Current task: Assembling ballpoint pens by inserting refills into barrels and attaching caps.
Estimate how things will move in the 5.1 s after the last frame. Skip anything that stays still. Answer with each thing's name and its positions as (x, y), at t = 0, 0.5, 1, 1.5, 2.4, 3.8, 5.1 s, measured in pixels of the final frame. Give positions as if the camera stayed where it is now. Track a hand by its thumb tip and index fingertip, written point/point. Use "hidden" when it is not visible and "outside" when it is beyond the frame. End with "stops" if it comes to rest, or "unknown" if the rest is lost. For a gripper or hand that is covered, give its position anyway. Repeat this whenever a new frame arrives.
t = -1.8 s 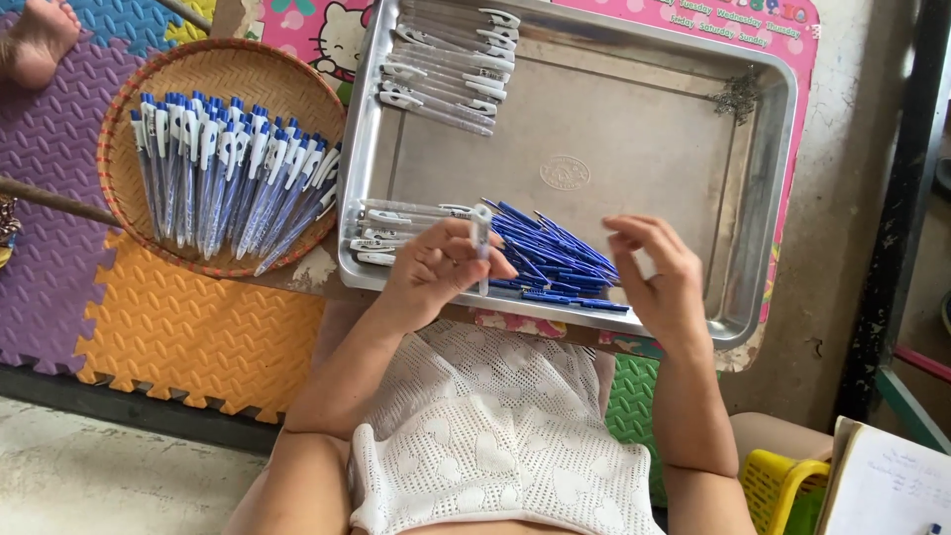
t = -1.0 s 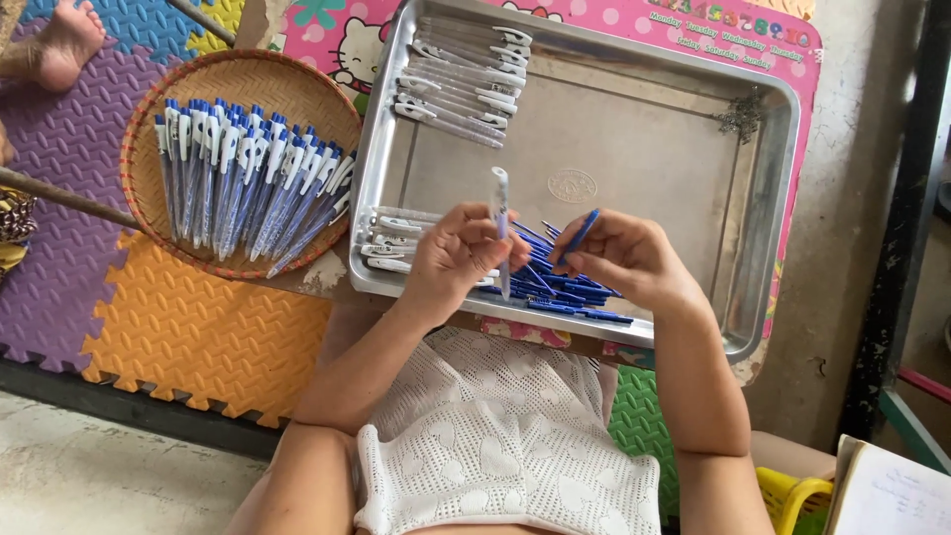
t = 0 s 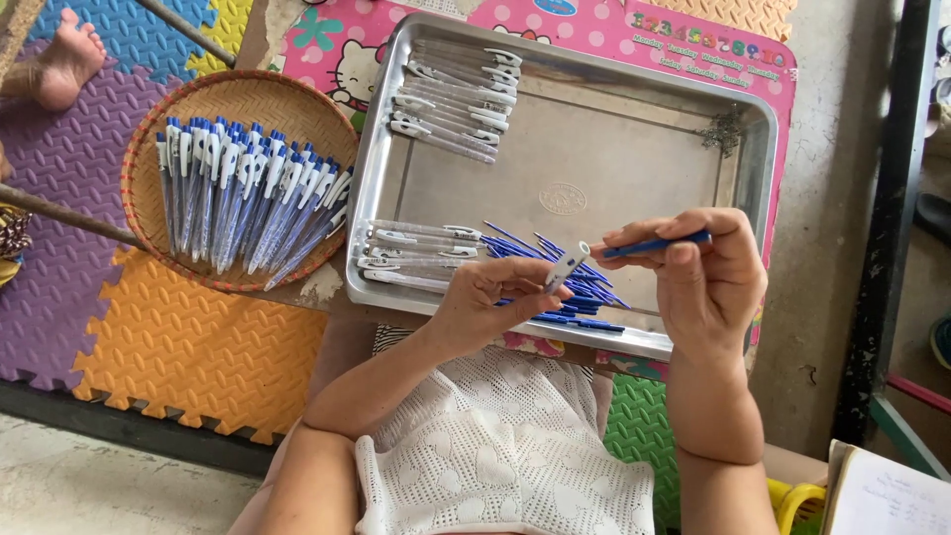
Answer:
clear pen barrel with white clip: (557, 278) (565, 293) (574, 290) (576, 279) (573, 280) (533, 272) (536, 278)
blue pen plunger cap: (657, 244) (651, 253) (627, 248) (616, 239) (620, 246) (561, 219) (566, 229)
left hand: (549, 307)/(561, 278) (554, 319)/(572, 288) (562, 321)/(582, 286) (568, 317)/(582, 277) (563, 296)/(573, 267) (534, 290)/(538, 262) (537, 298)/(542, 269)
right hand: (688, 249)/(672, 235) (674, 248)/(664, 237) (618, 257)/(615, 249) (647, 261)/(630, 233) (607, 268)/(565, 232) (606, 308)/(632, 248) (632, 297)/(641, 312)

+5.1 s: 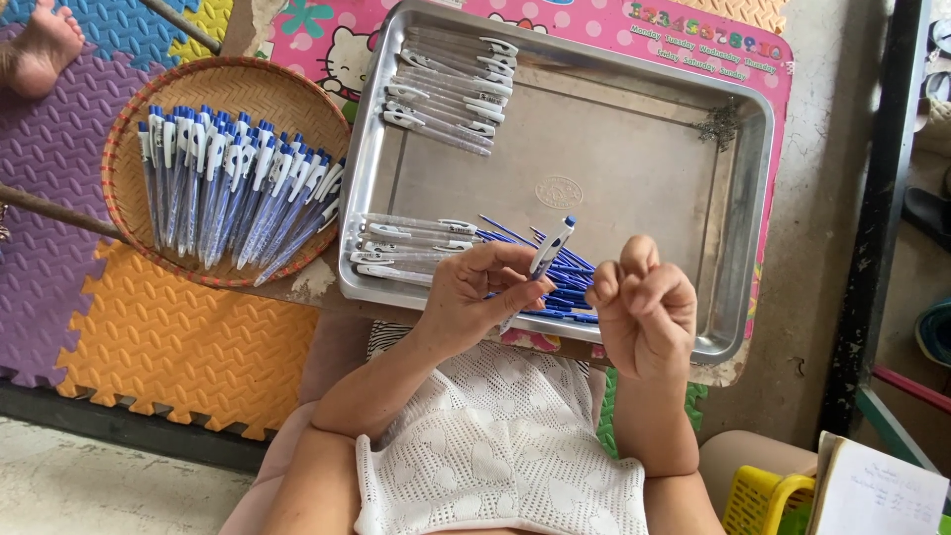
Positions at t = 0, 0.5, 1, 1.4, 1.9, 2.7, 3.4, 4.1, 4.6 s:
clear pen barrel with white clip: (536, 272) (548, 283) (577, 294) (573, 307) (572, 303) (574, 298) (578, 275) (566, 263) hidden
blue pen plunger cap: (569, 221) (584, 242) (627, 259) (636, 259) (637, 256) (630, 249) (624, 244) (611, 233) hidden
left hand: (538, 293)/(543, 263) (549, 310)/(555, 276) (568, 326)/(580, 295) (573, 330)/(585, 296) (570, 329)/(585, 292) (564, 328)/(581, 290) (571, 297)/(574, 271) (556, 281)/(559, 261) (509, 258)/(512, 240)
right hand: (634, 292)/(643, 308) (642, 286)/(587, 234) (648, 253)/(626, 256) (651, 258)/(634, 259) (646, 264)/(640, 258) (640, 255)/(644, 244) (554, 280)/(561, 252) (602, 265)/(557, 220) (582, 294)/(633, 192)

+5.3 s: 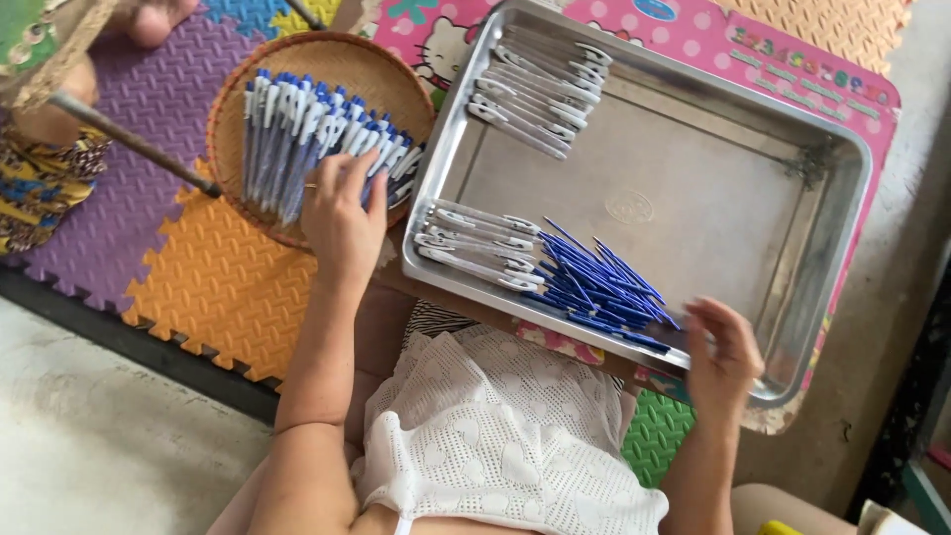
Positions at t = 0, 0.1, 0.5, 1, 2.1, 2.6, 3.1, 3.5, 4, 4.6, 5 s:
blue ink refill: hidden hidden hidden hidden (741, 391) (761, 385) (814, 390) (783, 394) (751, 376) (737, 342) (741, 347)
small metal spring: hidden hidden hidden hidden hidden hidden (749, 326) (735, 335) (717, 352) hidden hidden
clear pen barrel with white clip: (517, 134) (517, 134) (517, 134) (517, 134) (517, 134) (517, 134) (517, 134) (517, 134) (517, 134) (520, 135) (578, 206)
left hand: (384, 174)/(379, 154) (436, 199)/(439, 178) (538, 249)/(546, 231) (647, 215)/(664, 208) (749, 226)/(751, 221) (731, 239)/(713, 217) (739, 324)/(753, 302) (715, 343)/(734, 323) (726, 359)/(747, 351) (538, 127)/(538, 137) (561, 197)/(562, 176)
right hand: (691, 321)/(706, 300) (632, 308)/(632, 294) (576, 252)/(573, 230) (672, 295)/(695, 255) (729, 391)/(729, 368) (749, 387)/(736, 373) (837, 409)/(839, 408) (797, 405)/(800, 403) (754, 381)/(751, 373) (753, 353)/(751, 339) (747, 354)/(748, 346)

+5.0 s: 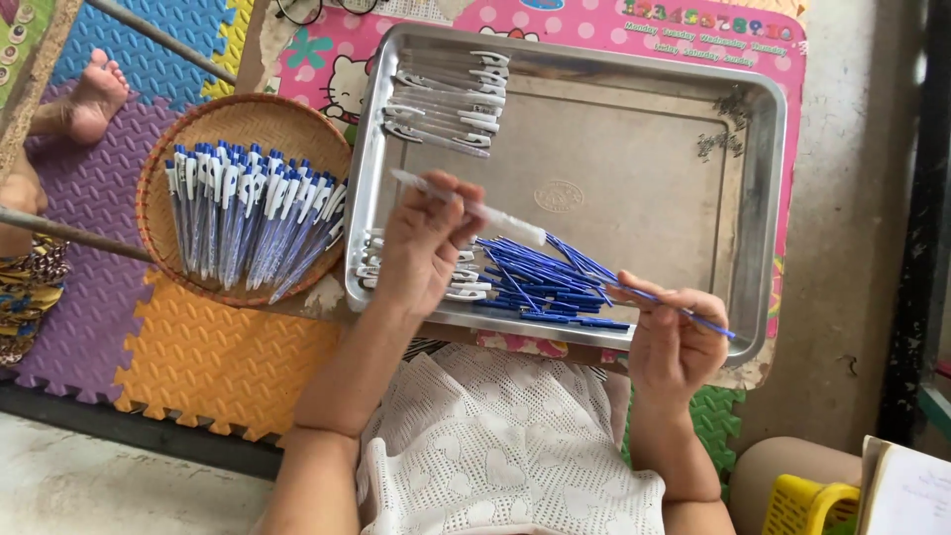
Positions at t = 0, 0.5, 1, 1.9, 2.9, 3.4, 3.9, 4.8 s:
blue ink refill: (664, 306) (636, 305) (641, 348) hidden hidden hidden hidden hidden
clear pen barrel with white clip: (470, 207) (514, 258) (545, 345) (428, 273) (466, 268) (503, 273) (531, 320) (529, 314)
blue pen plunger cap: hidden hidden hidden hidden (529, 290) (555, 294) (635, 274) (620, 290)
left hand: (455, 201)/(451, 181) (502, 255)/(497, 240) (528, 372)/(554, 315) (440, 280)/(449, 254) (482, 278)/(493, 251) (514, 297)/(517, 270) (536, 337)/(552, 308) (541, 327)/(539, 307)
right hand: (670, 311)/(671, 303) (618, 300)/(617, 298) (615, 361)/(603, 347) (528, 299)/(532, 288) (544, 305)/(534, 293) (562, 304)/(558, 284) (665, 274)/(650, 259) (631, 292)/(618, 286)

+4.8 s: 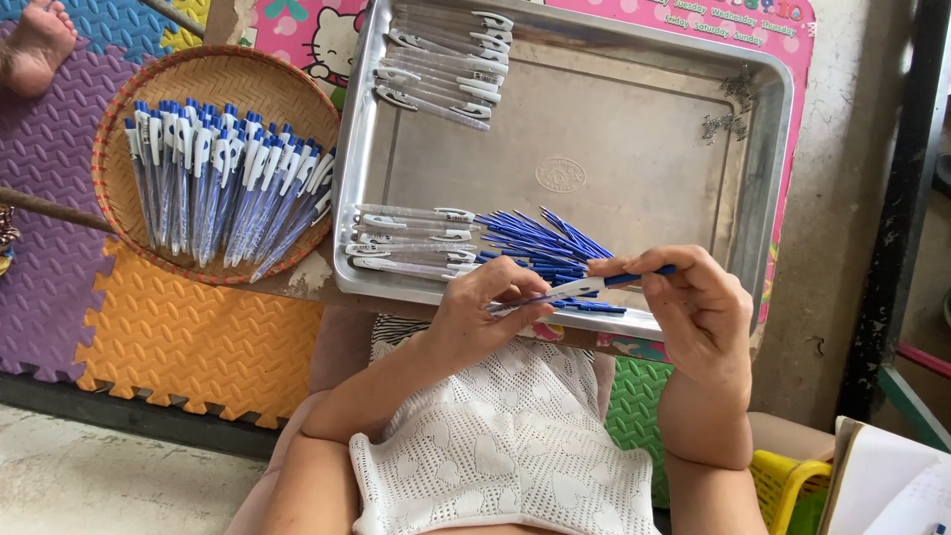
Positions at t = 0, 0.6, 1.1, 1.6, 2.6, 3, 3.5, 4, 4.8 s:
clear pen barrel with white clip: (547, 297) (569, 296) (575, 296) (587, 303) (588, 285) (572, 280) (601, 300) hidden hidden
blue pen plunger cap: (637, 275) (636, 259) (648, 250) (665, 269) (660, 253) (640, 260) (665, 281) hidden hidden
left hand: (548, 309)/(548, 289) (568, 320)/(566, 294) (571, 319)/(591, 291) (575, 327)/(597, 288) (576, 306)/(596, 269) (552, 291)/(573, 271) (581, 322)/(592, 306) (261, 182)/(239, 153) (502, 231)/(502, 225)
right hand: (649, 277)/(636, 270) (634, 272)/(621, 272) (655, 254)/(643, 234) (683, 273)/(660, 257) (586, 300)/(640, 206) (595, 310)/(570, 232) (591, 298)/(608, 267) (665, 275)/(703, 218) (571, 263)/(576, 238)

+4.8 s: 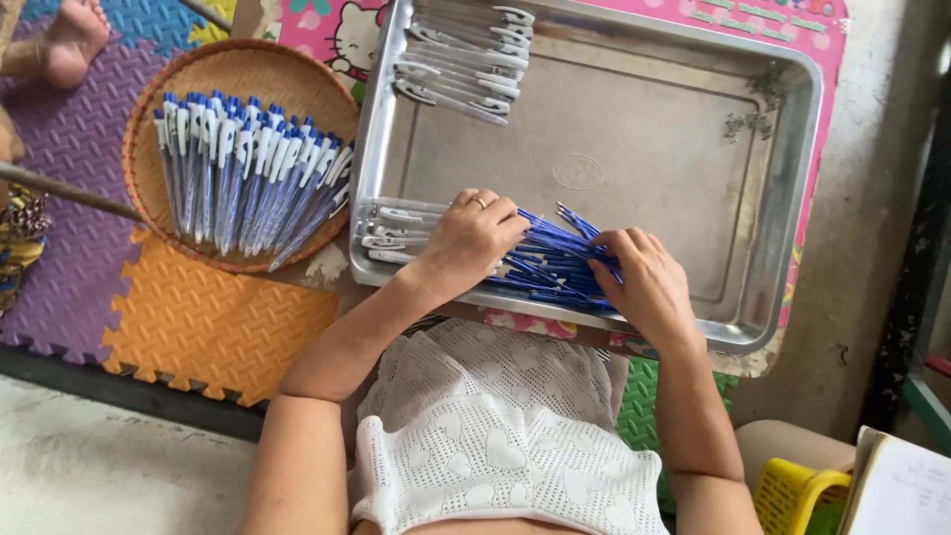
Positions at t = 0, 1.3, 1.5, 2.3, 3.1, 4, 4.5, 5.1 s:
blue ink refill: hidden (601, 241) (615, 238) (719, 297) (725, 286) (718, 301) (635, 274) (678, 265)
small metal spring: hidden hidden hidden hidden (789, 148) (652, 278) hidden hidden
clear pen barrel with white clip: (452, 106) (452, 106) (452, 106) (452, 106) (452, 106) (452, 106) (452, 106) (482, 77)
left hand: (522, 232)/(522, 226) (568, 236)/(570, 229) (580, 232)/(574, 228) (757, 122)/(752, 125) (776, 160)/(795, 145) (635, 286)/(659, 259) (627, 284)/(648, 248) (493, 86)/(507, 69)
right hand: (592, 267)/(597, 241) (612, 250)/(612, 238) (627, 250)/(627, 240) (783, 290)/(768, 285) (797, 287)/(786, 275) (775, 321)/(742, 306) (679, 266)/(661, 256) (716, 269)/(701, 252)

